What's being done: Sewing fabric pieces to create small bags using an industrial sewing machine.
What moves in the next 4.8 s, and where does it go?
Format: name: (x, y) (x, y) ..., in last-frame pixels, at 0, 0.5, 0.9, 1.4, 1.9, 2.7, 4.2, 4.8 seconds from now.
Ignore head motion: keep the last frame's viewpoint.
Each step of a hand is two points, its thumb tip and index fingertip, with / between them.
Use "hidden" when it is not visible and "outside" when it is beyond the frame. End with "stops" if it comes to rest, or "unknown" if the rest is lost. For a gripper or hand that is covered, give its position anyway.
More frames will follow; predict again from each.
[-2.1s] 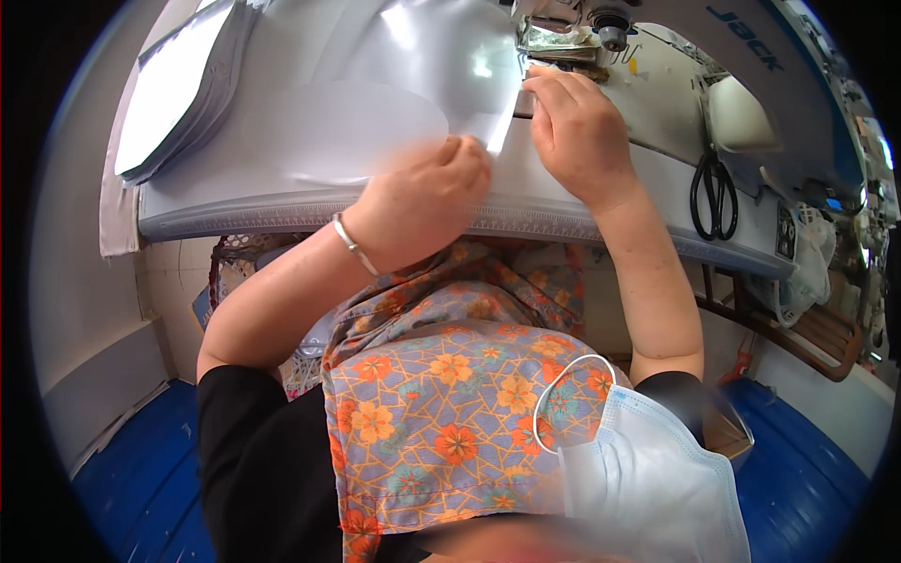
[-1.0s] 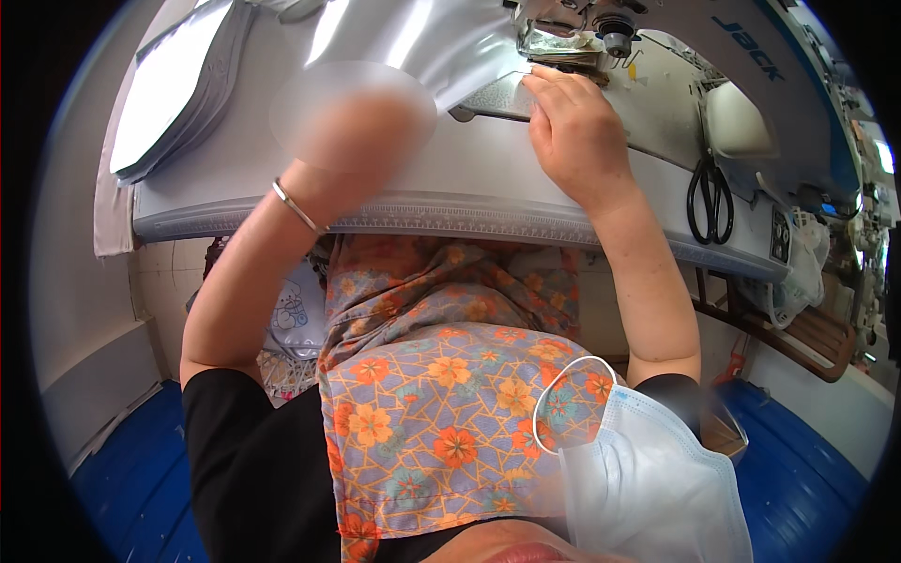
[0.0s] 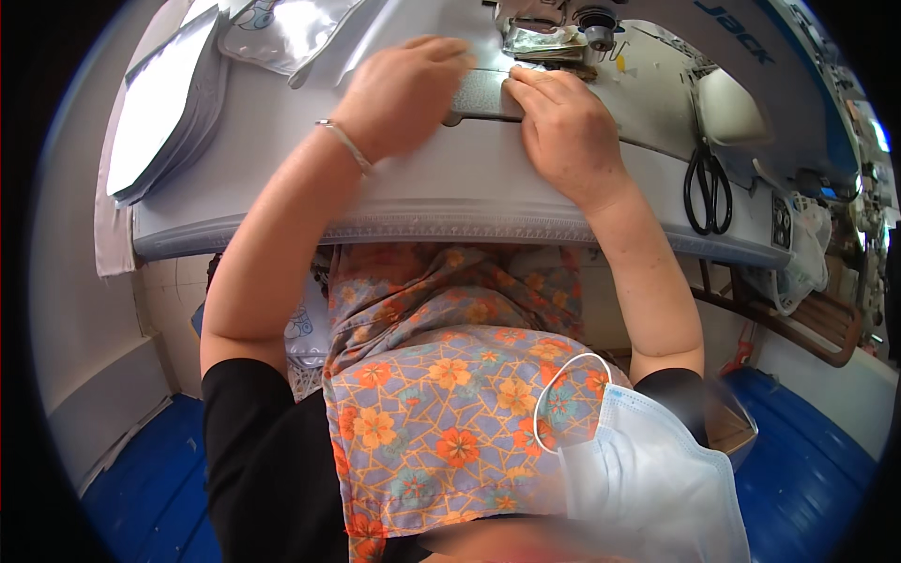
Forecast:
black scissors: (707, 182) (707, 182) (707, 182) (703, 179) (496, 279) (474, 246) (702, 169) (702, 169)
translucent bag panel with cartoon print: (286, 31) (277, 39) (327, 152) (311, 203) (337, 292) (354, 277) (295, 329) (295, 329)
translucent bag panel with gray trim: (408, 28) (408, 40) (454, 124) (424, 116) (382, 121) (373, 125) (403, 98) (414, 38)
left hand: (439, 77)/(462, 59) (316, 107)/(333, 89) (476, 273)/(475, 265) (466, 258)/(467, 253) (369, 199)/(370, 200) (333, 211)/(331, 209) (492, 218)/(503, 179) (494, 119)/(496, 103)
right hand: (533, 107)/(510, 81) (532, 107)/(511, 83) (533, 112)/(509, 92) (708, 202)/(717, 170) (524, 319)/(480, 248) (491, 265)/(459, 221) (541, 102)/(515, 85) (539, 102)/(514, 78)

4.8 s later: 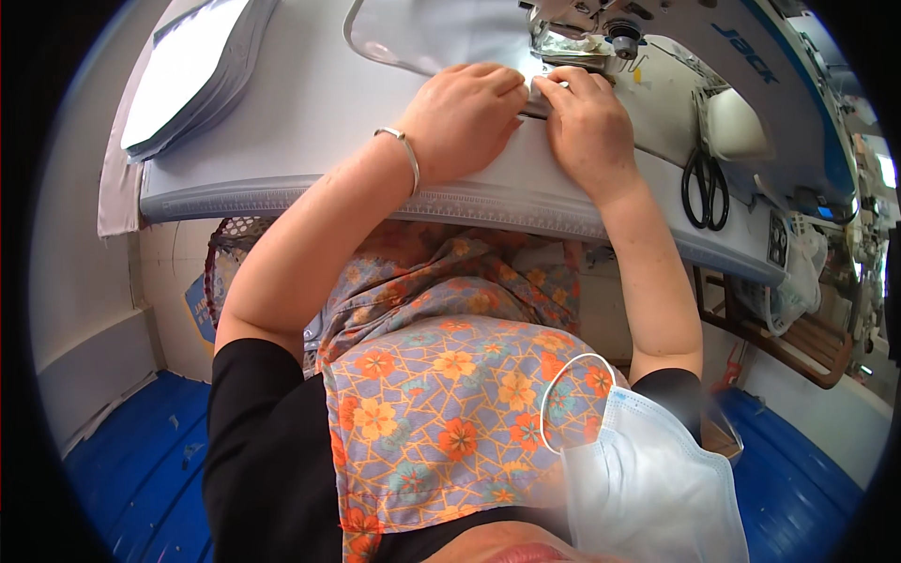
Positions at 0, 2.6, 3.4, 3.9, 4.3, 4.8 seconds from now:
translucent bag panel with gray trim: (443, 31) outside stops
translucent bag panel with blue circle: hidden (174, 67) (419, 140) (401, 134) (407, 123) (430, 81)
right hand: (557, 104)/(535, 79) (569, 105)/(557, 85) (535, 156)/(517, 122) (541, 110)/(527, 91) (543, 106)/(525, 85) (553, 112)/(532, 90)

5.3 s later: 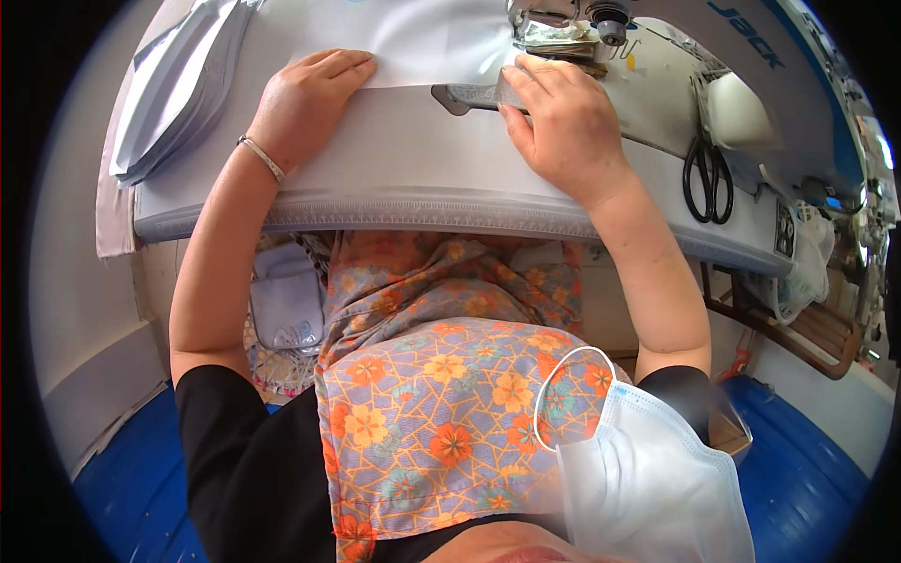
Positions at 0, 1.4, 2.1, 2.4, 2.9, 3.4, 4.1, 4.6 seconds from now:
black scissors: (707, 172) (707, 172) (707, 172) (707, 172) (707, 172) (707, 172) (707, 172) (580, 273)
translucent bag panel with gray trim: hidden hidden (282, 21) (268, 11) (269, 11) (269, 11) (290, 233) (250, 242)
translucent bag panel with blue circle: (401, 35) (403, 40) (411, 48) (399, 29) (408, 15) (399, 17) (410, 122) (387, 103)
left hand: (344, 84)/(366, 61) (364, 91)/(383, 69) (489, 165)/(501, 140) (492, 118)/(506, 87) (356, 45)/(372, 29) (319, 76)/(335, 58) (485, 259)/(479, 258) (383, 205)/(374, 200)
right hand: (510, 105)/(506, 72) (512, 102)/(509, 68) (536, 101)/(520, 77) (536, 98)/(521, 75) (532, 95)/(523, 74) (527, 97)/(518, 77) (638, 125)/(639, 97) (584, 297)/(568, 215)

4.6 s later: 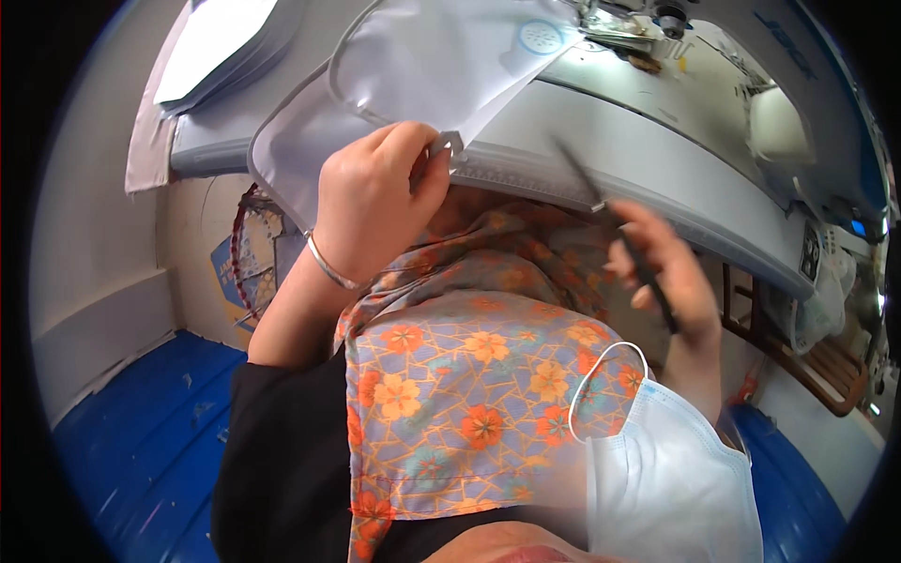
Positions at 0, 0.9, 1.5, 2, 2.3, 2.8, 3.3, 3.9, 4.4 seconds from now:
black scissors: (626, 242) (676, 222) (744, 188) stops
translucent bag panel with gray trim: (307, 162) (279, 227) (305, 234) stops
translucent bag panel with blue circle: (450, 68) (458, 95) (459, 70) (478, 44) (484, 17) outside outside stops
translucent bag panel with blue circle: hidden hidden hidden hidden hidden hidden (228, 30) (223, 39) (102, 146)
left hand: (439, 157)/(431, 150) (300, 235)/(303, 233) (518, 185)/(532, 157) (548, 168)/(564, 142) (551, 118)/(564, 101) (550, 46)/(562, 37) (256, 47)/(237, 35) (216, 47)/(213, 61) (97, 217)/(98, 212)
right hand: (622, 275)/(613, 197) (671, 240)/(654, 188) (623, 86)/(610, 69) (600, 84)/(579, 64) (600, 84)/(579, 62) (596, 71)/(583, 48) (612, 82)/(599, 59) (519, 51)/(480, 31) (249, 77)/(246, 45)

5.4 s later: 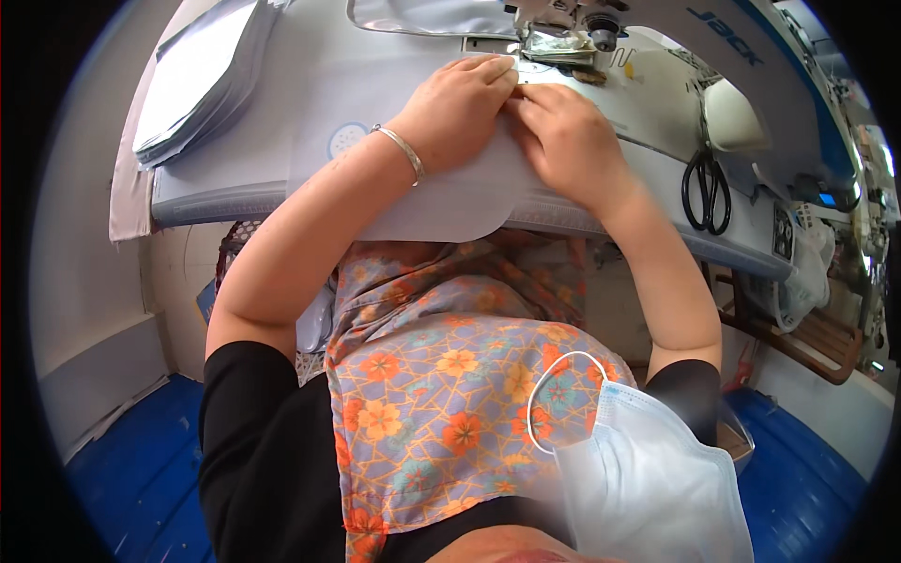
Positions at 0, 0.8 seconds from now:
translucent bag panel with blue circle: (401, 148) (423, 117)
left hand: (493, 100)/(514, 73) (454, 160)/(479, 120)
right hand: (523, 130)/(512, 105) (547, 111)/(526, 89)

